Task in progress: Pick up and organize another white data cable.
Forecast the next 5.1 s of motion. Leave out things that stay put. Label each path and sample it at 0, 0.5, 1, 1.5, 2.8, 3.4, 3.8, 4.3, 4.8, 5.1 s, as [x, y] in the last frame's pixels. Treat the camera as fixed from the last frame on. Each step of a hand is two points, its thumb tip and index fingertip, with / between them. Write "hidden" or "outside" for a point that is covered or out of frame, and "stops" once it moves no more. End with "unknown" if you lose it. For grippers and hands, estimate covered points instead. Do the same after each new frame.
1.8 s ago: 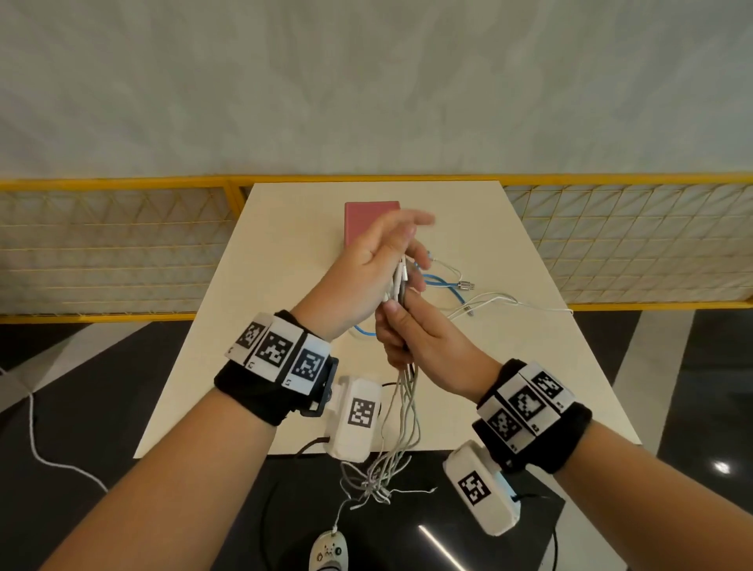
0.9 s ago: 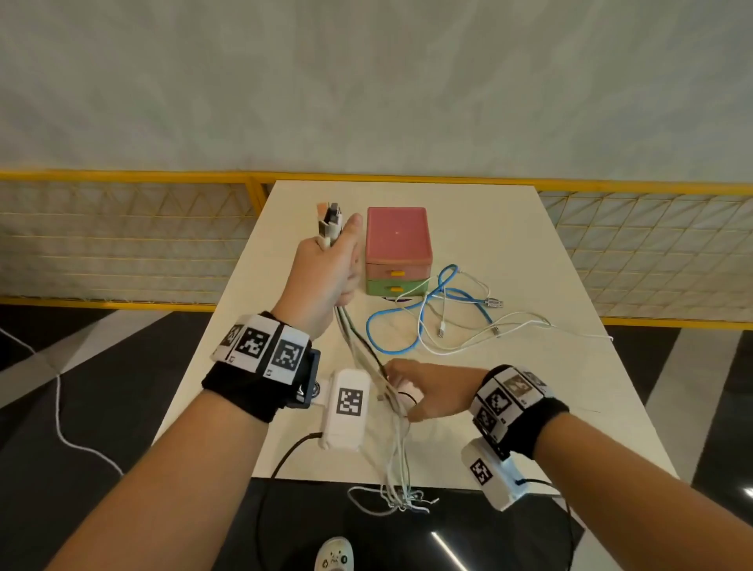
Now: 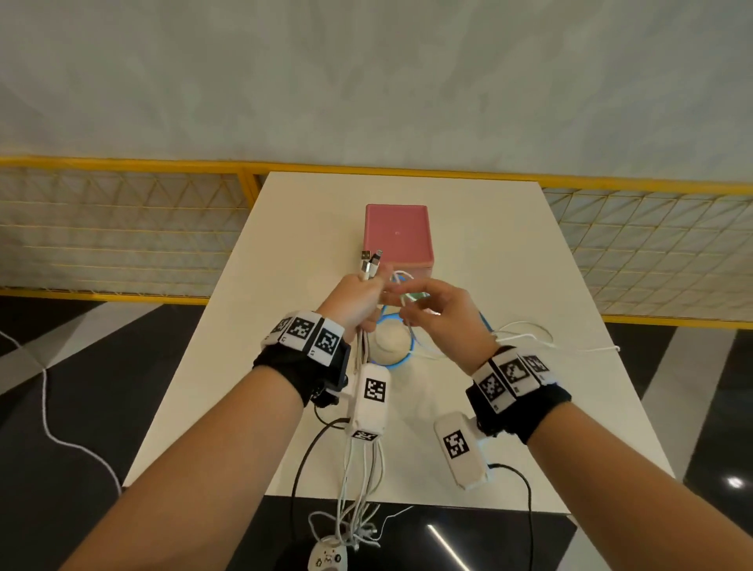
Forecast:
bundle of white and silver cables: [364, 353] [369, 356] [360, 331] [367, 368] [370, 379] [334, 368] [298, 386] [315, 430] [429, 530] [482, 563]
white data cable: [494, 341] [441, 360] [421, 403] [419, 396] [539, 282] [485, 250] [449, 212] [553, 515] outside hidden
left hand: [389, 259]/[394, 290] [417, 271]/[426, 288] [373, 239]/[391, 257] [388, 250]/[405, 276] [424, 237]/[442, 243] [343, 203]/[366, 208] [300, 228]/[327, 225] [361, 258]/[382, 285] [536, 353]/[588, 428] [517, 329]/[531, 408]
right hand: [405, 311]/[395, 294] [436, 250]/[418, 251] [395, 330]/[396, 306] [441, 235]/[421, 251] [542, 275]/[538, 309] [541, 286]/[533, 308] [548, 244]/[522, 240] [530, 507]/[542, 498] [436, 433]/[410, 432] [419, 408]/[416, 441]

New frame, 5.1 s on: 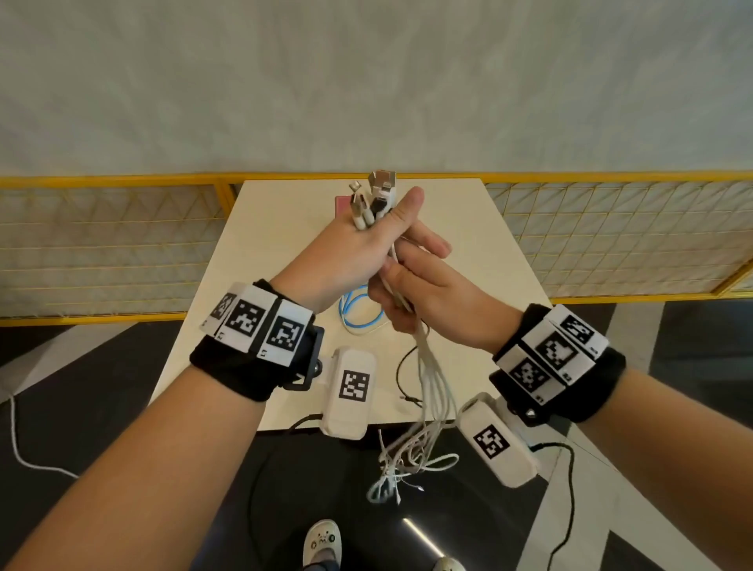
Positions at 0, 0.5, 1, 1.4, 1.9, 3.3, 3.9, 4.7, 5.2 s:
bundle of white and silver cables: [424, 347] [398, 345] [409, 330] [393, 310] [336, 282] [312, 289] [321, 260] [322, 280] [327, 277]
off-white data cable: [443, 300] [443, 300] [443, 300] [443, 300] [443, 300] [363, 310] [379, 281] [452, 208] [431, 194]
left hand: [426, 191]/[445, 252] [404, 166]/[401, 222] [386, 167]/[407, 157] [400, 182]/[405, 238] [316, 143]/[312, 190] [316, 210]/[338, 223] [292, 135]/[312, 155] [348, 168]/[357, 184] [344, 165]/[355, 182]
right hand: [378, 261]/[378, 282] [378, 266]/[372, 290] [388, 253]/[375, 277] [373, 250]/[355, 255] [341, 320]/[341, 321] [341, 269]/[326, 253] [386, 288]/[384, 308] [450, 204]/[448, 231] [447, 202]/[441, 223]

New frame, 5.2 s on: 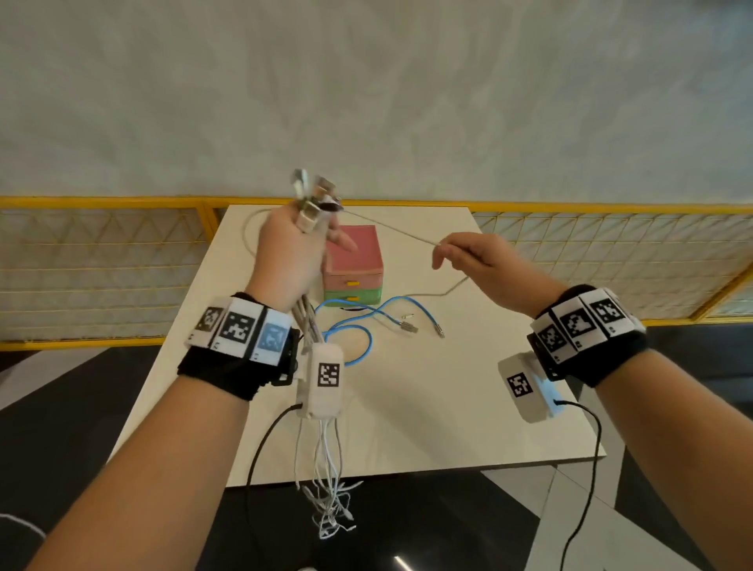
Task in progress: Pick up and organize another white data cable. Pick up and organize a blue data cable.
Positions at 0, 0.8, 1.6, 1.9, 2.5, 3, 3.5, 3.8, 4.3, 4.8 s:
bundle of white and silver cables: [312, 327] [299, 337] [320, 387] [381, 414] [377, 353] [346, 378] [315, 398] [315, 393] [352, 390] [343, 357]
off-white data cable: [424, 240] [402, 203] [449, 472] hidden hidden hidden hidden hidden hidden hidden
blue data cable: [368, 314] [368, 314] [368, 314] [368, 314] [368, 314] [368, 314] [368, 314] [362, 332] [381, 344] [398, 331]
left hand: [333, 209]/[344, 227] [310, 211]/[322, 227] [357, 255]/[377, 307] [426, 277]/[459, 319] [361, 189]/[369, 269] [320, 197]/[334, 259] [344, 272]/[362, 319] [351, 276]/[368, 311] [395, 280]/[390, 331] [312, 221]/[331, 229]
right hand: [440, 247]/[434, 269] [457, 239]/[444, 250] [418, 413]/[456, 429] [376, 349]/[362, 346] [374, 362]/[378, 375] [347, 453]/[344, 411] [403, 421]/[403, 405] [398, 377]/[390, 380] [404, 285]/[404, 281] [406, 335]/[406, 361]

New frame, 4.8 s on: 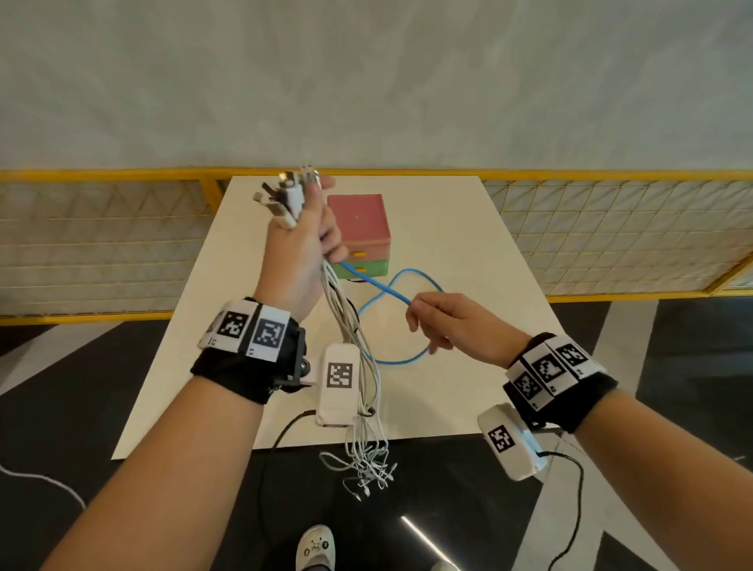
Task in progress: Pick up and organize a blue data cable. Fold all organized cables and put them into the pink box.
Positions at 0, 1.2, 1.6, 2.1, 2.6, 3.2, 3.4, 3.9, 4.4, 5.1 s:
bundle of white and silver cables: [351, 324] [349, 339] [317, 321] [348, 349] [424, 389] [436, 387] [435, 382] [437, 381] [414, 349] [427, 360]
blue data cable: [406, 300] [452, 304] [482, 212] [440, 465] [447, 475] [495, 462] [494, 455] [481, 444] [421, 390] [429, 375]
left hand: [316, 184]/[336, 191] [426, 225]/[416, 267] [323, 156]/[325, 195] [387, 201]/[385, 262] [454, 235]/[434, 309] [466, 258]/[457, 261] [472, 254]/[468, 272] [471, 268]/[450, 289] [394, 187]/[381, 221] [423, 240]/[424, 244]
right hand: [414, 302]/[414, 329] [424, 239]/[415, 253] [486, 230]/[468, 244] [428, 333]/[429, 321] [379, 317]/[390, 341] [389, 314]/[428, 341] [399, 310]/[424, 337] [412, 312]/[422, 324] [397, 299]/[400, 328] [407, 284]/[406, 321]

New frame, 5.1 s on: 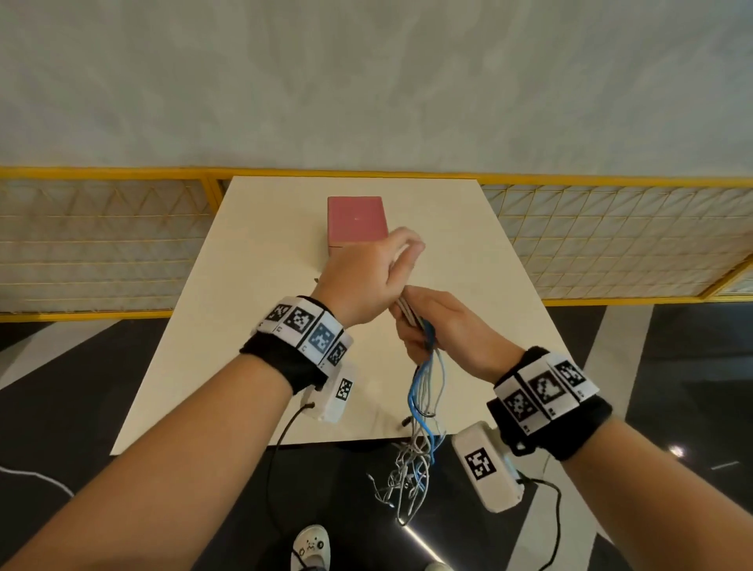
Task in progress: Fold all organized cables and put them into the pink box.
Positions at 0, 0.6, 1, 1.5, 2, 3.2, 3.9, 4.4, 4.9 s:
bundle of white and silver cables: [424, 359] [426, 342] [408, 323] [443, 340] [405, 287] [398, 242] [335, 147] [336, 154] [346, 138]
blue data cable: [424, 365] [389, 310] [390, 307] [458, 383] [400, 285] [396, 236] [310, 124] [304, 132] [318, 112]
left hand: [421, 242]/[421, 246] [396, 255]/[393, 262] [334, 202]/[338, 196] [426, 256]/[421, 272] [375, 230]/[370, 246] [408, 245]/[399, 232] [311, 120]/[316, 146] [314, 130]/[307, 167] [323, 108]/[316, 143]
right hand: [405, 285]/[403, 320] [395, 317]/[397, 339] [401, 315]/[409, 343] [396, 299]/[396, 314] [392, 290]/[398, 299] [398, 264]/[394, 222] [384, 253]/[371, 246] [399, 222]/[382, 206] [413, 216]/[400, 198]

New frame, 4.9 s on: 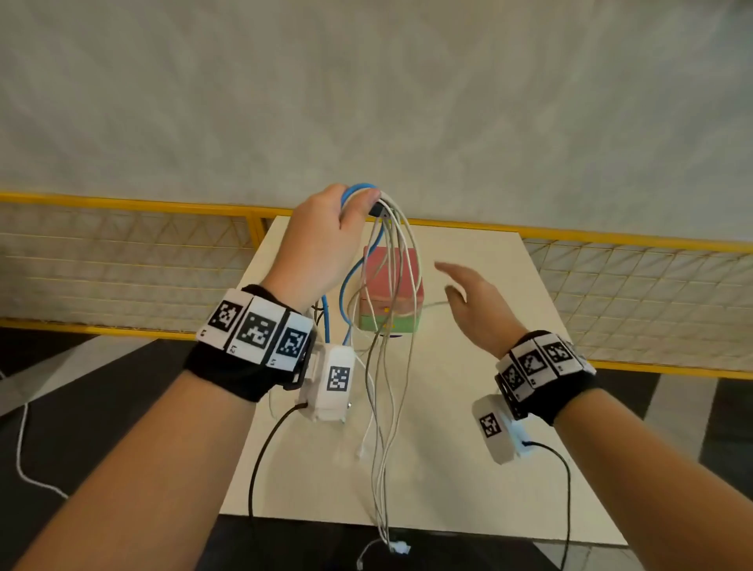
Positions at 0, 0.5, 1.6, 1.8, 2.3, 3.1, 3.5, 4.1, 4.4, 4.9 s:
bundle of white and silver cables: [388, 212] [378, 203] [435, 286] [433, 289] [419, 287] [430, 286] [429, 318] [426, 311] stops
blue data cable: [362, 186] [343, 165] [430, 273] [428, 277] [411, 274] [428, 286] [483, 308] [426, 316] [420, 315] [420, 309]
left hand: [368, 184]/[357, 213] [362, 160]/[357, 198] [417, 275]/[422, 293] [414, 283]/[406, 301] [407, 278]/[404, 292] [409, 307]/[418, 302] [420, 305]/[422, 309] [396, 310]/[407, 296] [423, 321]/[411, 318] [424, 311]/[420, 304]
right hand: [452, 286]/[439, 265] [381, 257]/[378, 254] [440, 322]/[438, 229] [438, 313]/[437, 228] [422, 295]/[411, 267] [447, 272]/[434, 261] [430, 313]/[406, 288] [440, 328]/[448, 270] [432, 322]/[419, 306] [422, 323]/[416, 286]

